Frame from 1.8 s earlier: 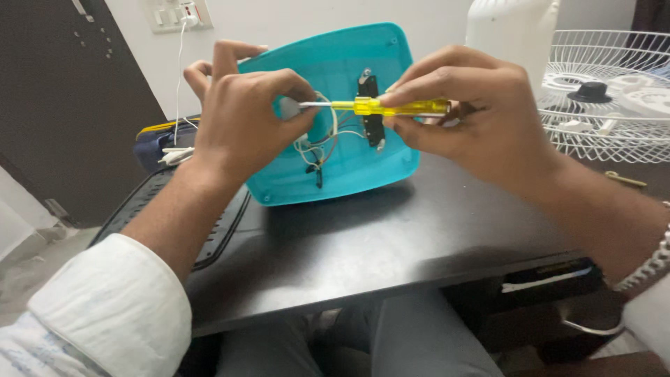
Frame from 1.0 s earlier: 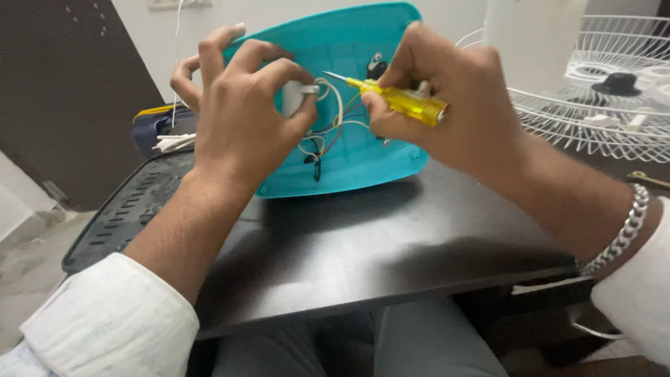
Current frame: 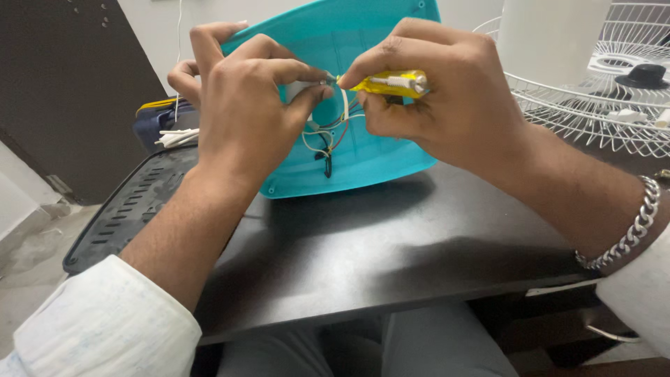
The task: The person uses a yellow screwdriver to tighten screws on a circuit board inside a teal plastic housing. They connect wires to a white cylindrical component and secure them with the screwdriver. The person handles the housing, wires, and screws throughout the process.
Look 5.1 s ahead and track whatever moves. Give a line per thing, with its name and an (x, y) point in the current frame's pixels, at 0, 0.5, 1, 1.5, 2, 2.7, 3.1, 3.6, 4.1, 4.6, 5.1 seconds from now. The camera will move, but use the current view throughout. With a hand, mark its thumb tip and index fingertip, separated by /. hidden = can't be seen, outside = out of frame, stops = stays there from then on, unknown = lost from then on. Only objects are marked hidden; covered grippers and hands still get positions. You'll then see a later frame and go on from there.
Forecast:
yellow screwdriver: (379, 84) (376, 90) (372, 91) (360, 79) (352, 74) (354, 73) (364, 94) (376, 76) (402, 83) (420, 82) (412, 85)
teal plastic fan base housing: (337, 99) (337, 99) (337, 99) (336, 98) (338, 97) (336, 98) (334, 95) (337, 92) (350, 100) stops
white cylindrical capacitor: (297, 96) (297, 98) (298, 100) (302, 98) (305, 99) (305, 100) (300, 95) (329, 100) stops
left hand: (325, 92)/(315, 84) (324, 93)/(315, 86) (323, 92)/(316, 83) (330, 93)/(316, 81) (332, 90)/(315, 81) (327, 93)/(318, 87) (319, 87)/(310, 50) (293, 59)/(284, 11) (315, 17)/(309, 8) (313, 9)/(310, 7) (314, 9)/(314, 9)
right hand: (372, 98)/(357, 83) (354, 103)/(355, 77) (348, 102)/(354, 79) (341, 104)/(354, 67) (349, 103)/(349, 66) (352, 94)/(321, 62) (350, 125)/(333, 95) (373, 99)/(371, 57) (409, 88)/(409, 83) (410, 101)/(404, 76) (408, 105)/(401, 79)

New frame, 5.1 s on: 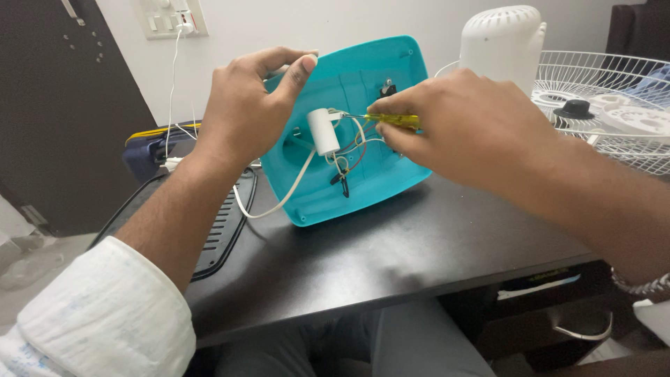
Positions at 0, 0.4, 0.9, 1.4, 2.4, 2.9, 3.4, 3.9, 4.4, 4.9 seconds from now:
yellow screwdriver: (393, 119) (380, 118) (388, 118) (384, 115) (379, 117) (372, 119) (356, 117) (366, 113) (358, 119) (374, 118)
right hand: (391, 135)/(383, 115) (381, 130)/(381, 125) (392, 131)/(389, 107) (388, 126)/(397, 122) (383, 125)/(379, 115) (386, 123)/(390, 116) (379, 130)/(374, 115) (386, 115)/(394, 112) (386, 134)/(395, 123) (379, 106)/(369, 133)

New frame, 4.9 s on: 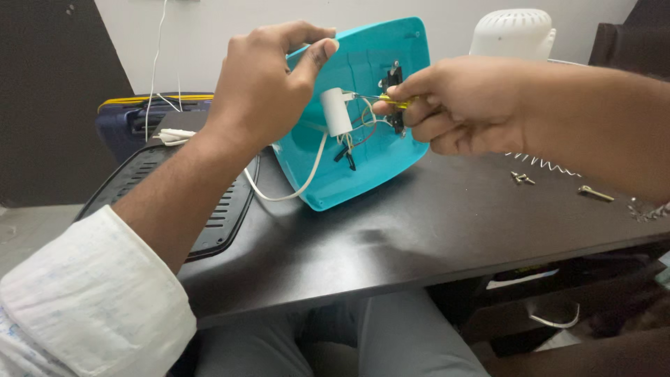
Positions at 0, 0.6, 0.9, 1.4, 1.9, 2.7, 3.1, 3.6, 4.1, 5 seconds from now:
yellow screwdriver: (396, 102) (442, 120) (503, 138) (486, 176) (488, 182) stops
white cylindrical capacitor: (336, 112) (336, 112) (336, 112) (306, 104) stops
small black rubber foot: hidden hidden hidden hidden hidden hidden hidden (179, 216) (234, 190) (359, 131)
left hand: (329, 46)/(332, 37) (327, 48)/(329, 34) (317, 55)/(306, 20) (304, 140)/(307, 82) (285, 101)/(260, 47) (89, 210)/(92, 218) (95, 219)/(66, 206) (168, 224)/(174, 206) (160, 195)/(173, 192) (362, 145)/(357, 126)
right hand: (395, 92)/(382, 119) (444, 104)/(421, 130) (508, 164)/(478, 140) (473, 192)/(476, 173) (416, 136)/(421, 128) (276, 204)/(286, 201) (220, 228)/(224, 207) (180, 231)/(183, 208) (172, 212)/(174, 202) (379, 130)/(371, 128)

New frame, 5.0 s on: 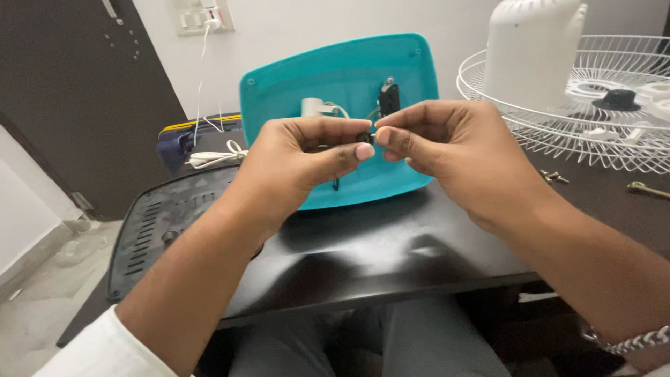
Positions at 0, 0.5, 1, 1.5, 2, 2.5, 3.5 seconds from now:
small black rubber foot: (364, 138) (420, 138) (441, 148) (446, 147) (428, 137) (537, 147) (556, 184)
small metal screw: (375, 135) (405, 140) (433, 144) (444, 149) (455, 154) (467, 159) (490, 160)
left hand: (366, 153)/(366, 133) (425, 149)/(424, 129) (445, 160)/(443, 145) (450, 161)/(443, 142) (431, 149)/(437, 125) (465, 170)/(467, 159) (483, 165)/(486, 155)
right hand: (383, 137)/(378, 134) (433, 144)/(427, 146) (450, 150)/(448, 150) (460, 145)/(454, 148) (443, 135)/(433, 128) (546, 154)/(536, 143) (570, 174)/(570, 154)

